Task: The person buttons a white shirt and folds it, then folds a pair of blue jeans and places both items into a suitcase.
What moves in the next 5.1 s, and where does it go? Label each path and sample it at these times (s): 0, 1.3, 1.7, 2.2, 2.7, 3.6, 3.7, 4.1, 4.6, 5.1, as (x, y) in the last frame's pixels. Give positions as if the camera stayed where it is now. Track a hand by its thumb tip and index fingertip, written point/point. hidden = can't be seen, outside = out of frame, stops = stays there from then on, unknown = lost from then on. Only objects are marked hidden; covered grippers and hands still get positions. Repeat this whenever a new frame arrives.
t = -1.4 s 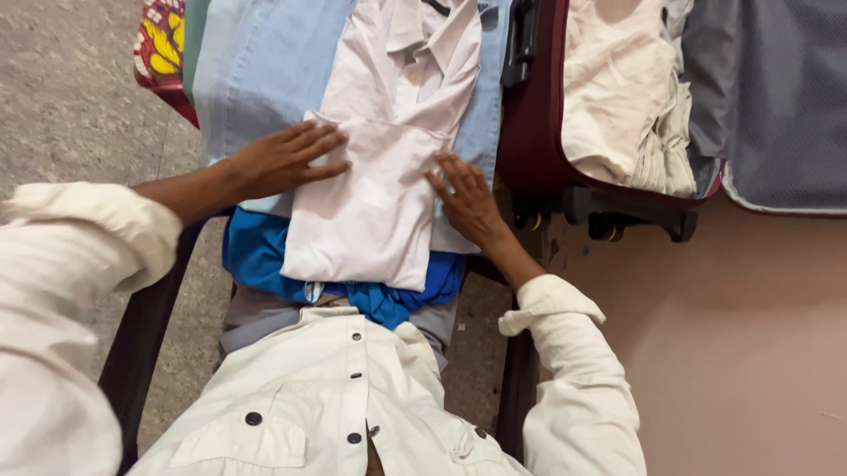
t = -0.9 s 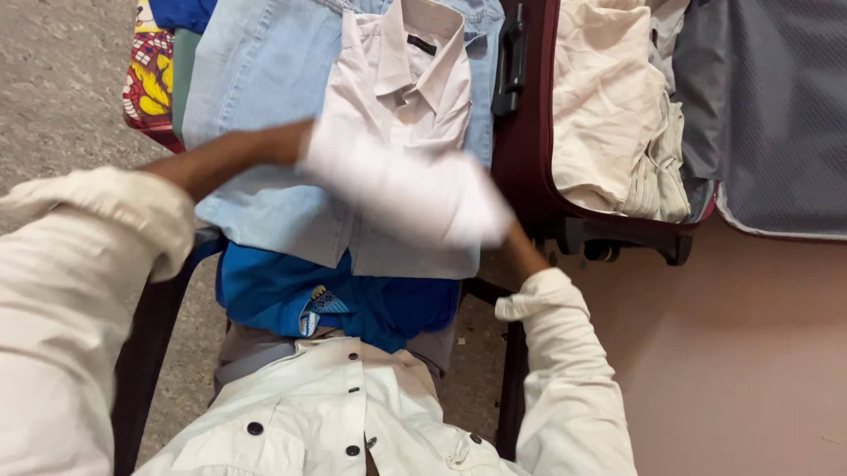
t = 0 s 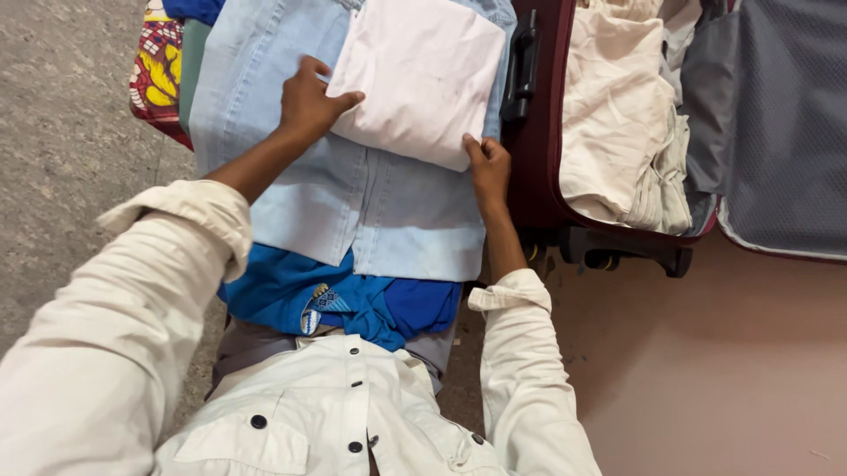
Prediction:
left hand: (358, 98)/(322, 75) (374, 110)/(344, 104) (354, 76)/(361, 70) (355, 77)/(346, 68) (422, 75)/(423, 27) (424, 79)/(427, 25) (424, 75)/(421, 11) (420, 75)/(418, 21) (403, 119)/(398, 70) (361, 112)/(324, 74)
right hand: (468, 138)/(474, 161) (474, 121)/(485, 124) (477, 98)/(483, 90) (466, 104)/(489, 89) (430, 78)/(461, 37) (431, 63)/(454, 22) (429, 64)/(453, 22) (431, 66)/(451, 26) (413, 124)/(436, 87) (406, 158)/(432, 119)

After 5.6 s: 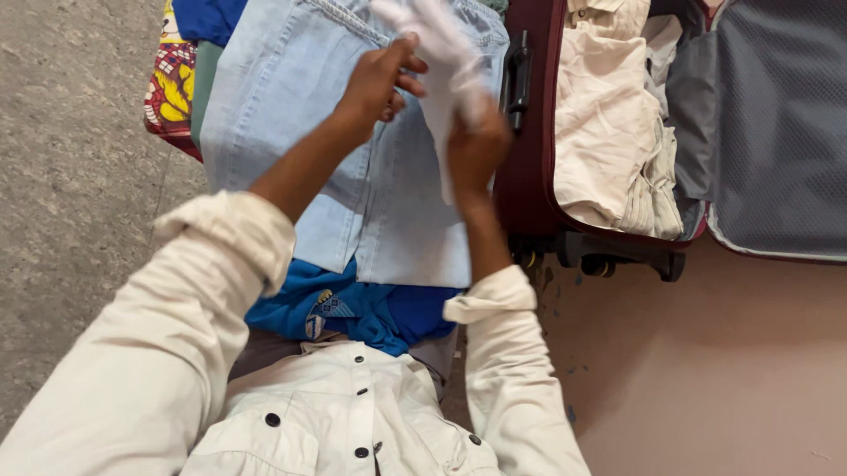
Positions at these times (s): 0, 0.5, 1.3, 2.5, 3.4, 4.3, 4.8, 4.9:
white collared shirt: (447, 73) (471, 78) (427, 133) (429, 120) (433, 126) (429, 122) (426, 144) (424, 147)
left hand: (404, 53)/(412, 76) (387, 111)/(407, 115) (381, 109)/(349, 96) (407, 74)/(392, 57) (423, 137)/(414, 94) (387, 129)/(359, 94) (394, 111)/(387, 113) (397, 122)/(385, 113)
right hand: (458, 94)/(474, 97) (523, 57)/(519, 56) (474, 179)/(494, 166) (493, 115)/(490, 112) (447, 133)/(476, 108) (464, 166)/(484, 156) (467, 173)/(465, 177) (465, 173)/(468, 171)

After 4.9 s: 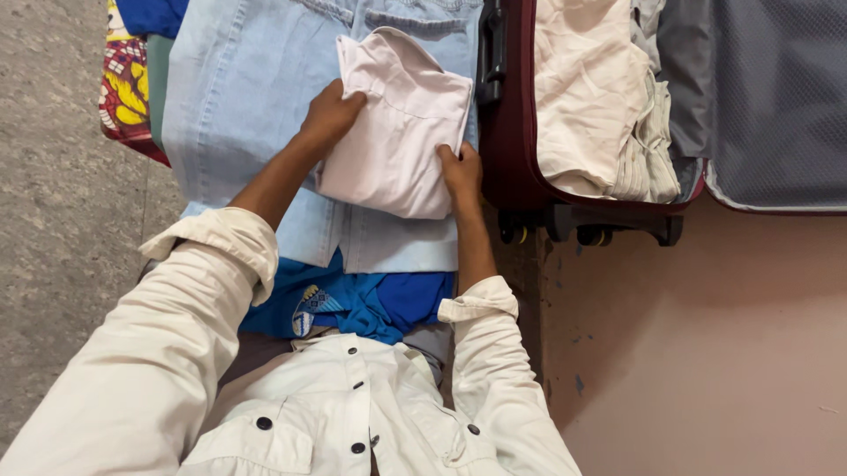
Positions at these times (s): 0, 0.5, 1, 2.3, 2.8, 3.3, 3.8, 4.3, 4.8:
white collared shirt: (396, 126) (428, 105) (645, 131) (647, 125) (638, 123) (637, 115) (645, 109) (628, 110) (628, 110)
light blue jeans: (320, 112) (320, 112) (320, 112) (320, 112) (320, 112) (320, 112) (320, 112) (320, 112) (342, 105)
left hand: (364, 100)/(352, 93) (396, 99)/(378, 55) (617, 98)/(606, 81) (595, 172)/(643, 94) (605, 185)/(635, 98) (600, 184)/(627, 95) (611, 193)/(634, 130) (317, 288)/(311, 248) (269, 243)/(276, 220)
right hand: (440, 149)/(444, 147) (483, 153)/(510, 113) (725, 121)/(757, 112) (610, 160)/(663, 114) (638, 114)/(692, 64) (621, 104)/(671, 67) (627, 161)/(673, 122) (645, 155)/(677, 137) (454, 225)/(473, 210)

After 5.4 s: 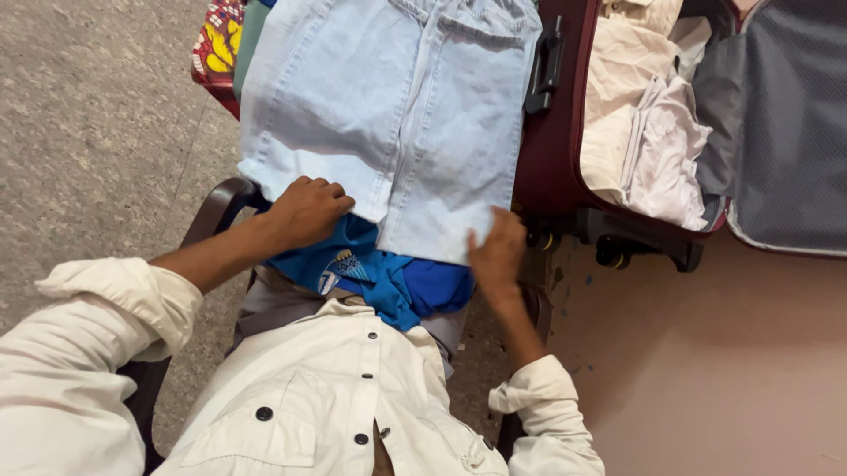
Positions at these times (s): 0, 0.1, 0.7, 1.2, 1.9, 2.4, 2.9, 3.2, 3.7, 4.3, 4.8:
light blue jeans: (397, 106) (398, 107) (389, 92) (390, 115) (386, 118) (389, 115) (382, 115) (382, 113) (388, 105) (390, 119) (380, 106)
left hand: (331, 217)/(340, 210) (334, 217)/(342, 208) (300, 177)/(313, 190) (225, 142)/(197, 122) (220, 176)/(209, 184) (223, 184)/(204, 191) (236, 187)/(212, 196) (226, 178)/(209, 184) (214, 197)/(204, 190) (398, 72)/(390, 62) (510, 50)/(517, 41)
right hand: (465, 232)/(485, 208) (417, 232)/(429, 197) (362, 175)/(361, 157) (359, 220)/(353, 201) (355, 235)/(351, 221) (369, 102)/(370, 97) outside outside (368, 82)/(369, 56) (502, 261)/(516, 253) (498, 261)/(508, 261)

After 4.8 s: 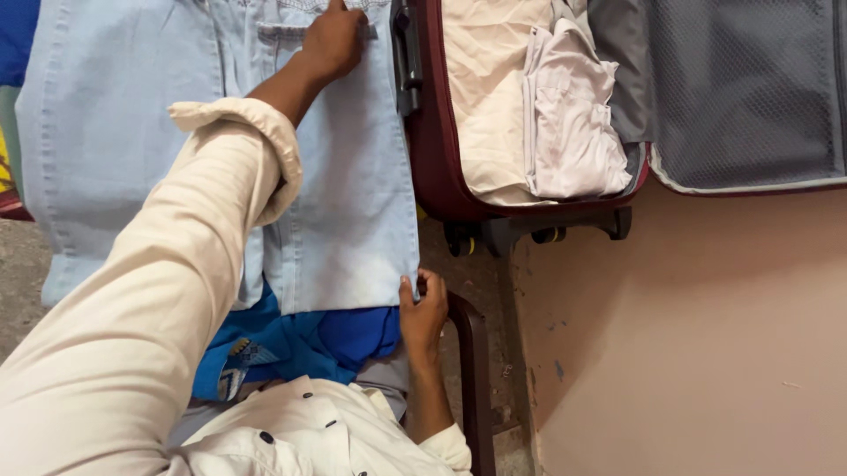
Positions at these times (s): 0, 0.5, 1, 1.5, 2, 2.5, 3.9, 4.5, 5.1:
light blue jeans: (238, 132) (238, 133) (236, 158) (182, 173) (201, 146) (203, 166) (161, 162) (134, 162) (65, 151)
left hand: (357, 32)/(362, 18) (374, 40)/outside (361, 332)/(366, 260) (301, 311)/(317, 256) (248, 339)/(228, 277) (274, 363)/(262, 293) (98, 281)/(106, 279) (78, 262)/(72, 265) (9, 235)/(30, 226)
right hand: (405, 278)/(417, 272) (409, 280)/(422, 273) (368, 293)/(373, 281) (363, 174)/(380, 173) (353, 25)/(370, 32) outside/(381, 6) (241, 267)/(255, 255) (164, 309)/(158, 292) (122, 216)/(134, 204)

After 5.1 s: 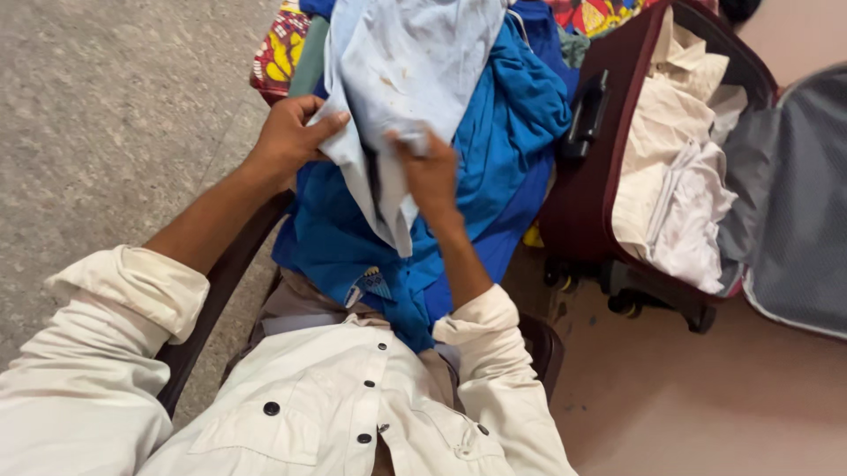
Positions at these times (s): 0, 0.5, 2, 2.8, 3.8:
light blue jeans: (404, 79) (442, 131) (446, 127) (436, 133) (430, 141)
left hand: (340, 116)/(341, 117) (287, 145)/(283, 130) (323, 193)/(287, 146) (439, 262)/(419, 261) (281, 183)/(260, 178)
right hand: (402, 138)/(407, 134) (537, 296)/(537, 293) (550, 199)/(554, 192) (550, 294)/(541, 293) (356, 224)/(355, 212)

